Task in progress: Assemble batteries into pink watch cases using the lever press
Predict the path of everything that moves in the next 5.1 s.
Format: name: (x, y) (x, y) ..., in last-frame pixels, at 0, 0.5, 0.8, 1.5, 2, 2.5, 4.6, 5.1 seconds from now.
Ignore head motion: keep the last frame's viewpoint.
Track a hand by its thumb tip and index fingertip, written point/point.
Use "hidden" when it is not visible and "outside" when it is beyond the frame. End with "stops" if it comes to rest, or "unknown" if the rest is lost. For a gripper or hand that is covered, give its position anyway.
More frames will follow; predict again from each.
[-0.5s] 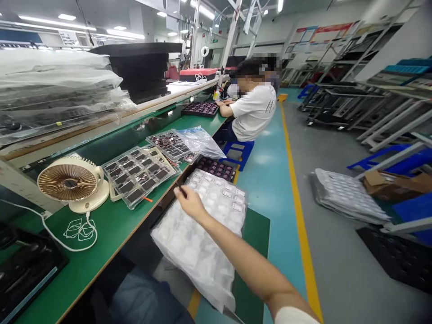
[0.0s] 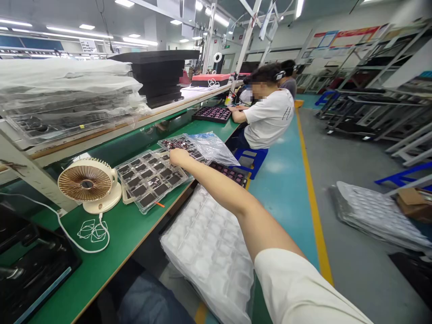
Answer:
white watch case with battery: hidden outside outside outside outside outside (186, 313) (213, 290)
black tweezers: (179, 216) (152, 246) (126, 274) (101, 308) (105, 302) (99, 299) (260, 258) (250, 257)
white-sheeted plastic parts tray: (209, 248) (209, 248) (209, 248) (209, 248) (209, 248) (209, 248) (212, 231) (223, 234)
right hand: (167, 161)/(171, 156) (162, 154)/(170, 158) (104, 292)/(100, 298) outside outside outside (253, 259)/(257, 263) (243, 263)/(243, 268)

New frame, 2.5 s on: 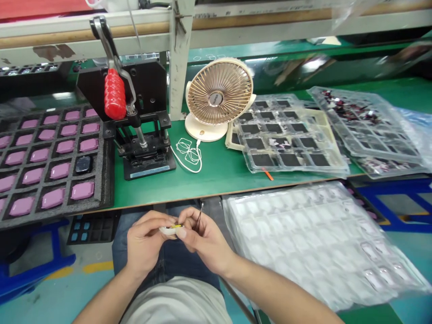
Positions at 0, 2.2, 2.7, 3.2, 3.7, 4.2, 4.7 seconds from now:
white watch case with battery: (170, 229) (248, 280) (278, 287) (279, 276) (290, 273) (288, 273) (287, 276)
black tweezers: (199, 217) outside (346, 308) (347, 306) (348, 304) hidden hidden
white-sheeted plastic parts tray: (314, 248) (300, 240) (326, 257) (332, 261) (325, 248) (332, 257) (333, 258)
left hand: (174, 229)/(172, 224) (258, 289)/(242, 268) (281, 288)/(284, 287) (281, 278)/(282, 275) (290, 276)/(293, 273) (292, 276)/(292, 271) (289, 277)/(290, 275)
right hand: (177, 230)/(179, 224) (353, 315)/(350, 319) (328, 301)/(317, 299) unknown

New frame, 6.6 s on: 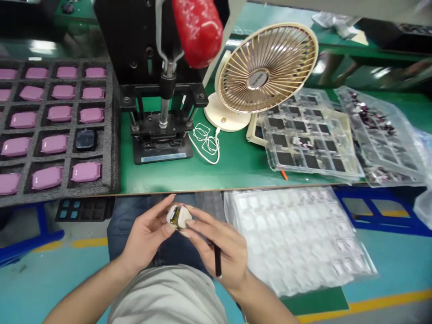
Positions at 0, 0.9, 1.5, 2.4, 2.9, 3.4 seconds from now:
white watch case with battery: (174, 216) (169, 219) (165, 213) (173, 224) (177, 171) (155, 184)
black tweezers: (217, 259) (202, 260) (189, 232) (194, 206) (196, 181) (197, 148)
white watch back cover: (184, 217) (172, 218) (166, 213) (173, 222) hidden hidden
red-handled press lever: (198, 29) (198, 29) (198, 29) (198, 29) (187, 64) hidden
left hand: (173, 225)/(171, 199) (171, 234)/(166, 209) (158, 212)/(156, 194) (164, 222)/(177, 216) (174, 173)/(177, 169) (160, 180)/(167, 176)
right hand: (187, 231)/(187, 224) (179, 233)/(174, 225) (168, 222)/(173, 209) (174, 212)/(184, 231) unknown

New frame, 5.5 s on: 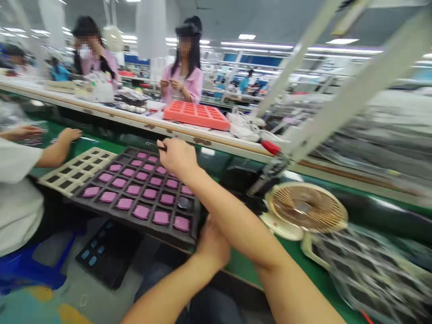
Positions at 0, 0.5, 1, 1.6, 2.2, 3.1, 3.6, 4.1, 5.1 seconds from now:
black tweezers: (157, 146) (262, 129) (288, 244) (286, 240) (290, 238) (294, 236) hidden hidden (330, 176)
red-handled press lever: (271, 147) (279, 143) (278, 198) (287, 202) (270, 194) (271, 189) hidden hidden (325, 154)
right hand: (162, 143)/(165, 149) (258, 139)/(261, 143) (278, 220)/(282, 207) (272, 220)/(283, 205) (258, 212)/(257, 195) (266, 207)/(267, 191) unknown

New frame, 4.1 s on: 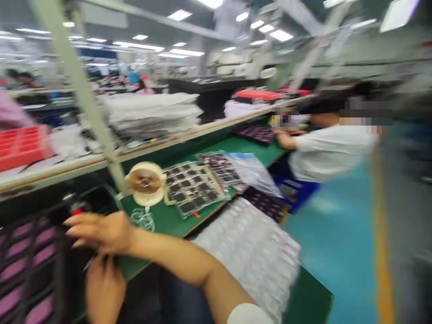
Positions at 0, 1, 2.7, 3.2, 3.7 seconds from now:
black tweezers: hidden (62, 203) hidden (57, 258) hidden
black foam tray of pink cases: (28, 268) (28, 268) (28, 268) outside outside
left hand: (124, 261)/(126, 243) (107, 269)/(111, 252) outside unknown

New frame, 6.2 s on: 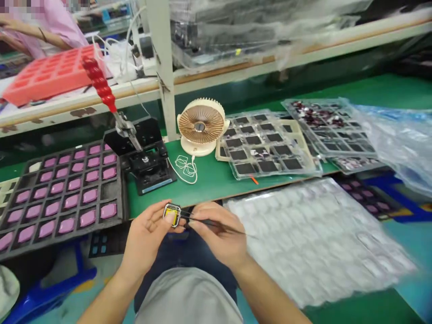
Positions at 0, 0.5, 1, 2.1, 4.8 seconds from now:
black tweezers: (213, 224) (212, 241) (215, 245) (197, 205) (386, 103)
black-screened watch case with battery: (171, 215) (173, 221) (176, 219) (166, 210) (210, 224)
left hand: (173, 214)/(171, 202) (177, 219)/(173, 207) (176, 217)/(175, 206) (164, 207)/(164, 200) (235, 225)/(225, 218)
right hand: (193, 223)/(195, 219) (187, 228)/(184, 227) (189, 231)/(185, 230) (181, 205)/(181, 203) (352, 107)/(347, 117)

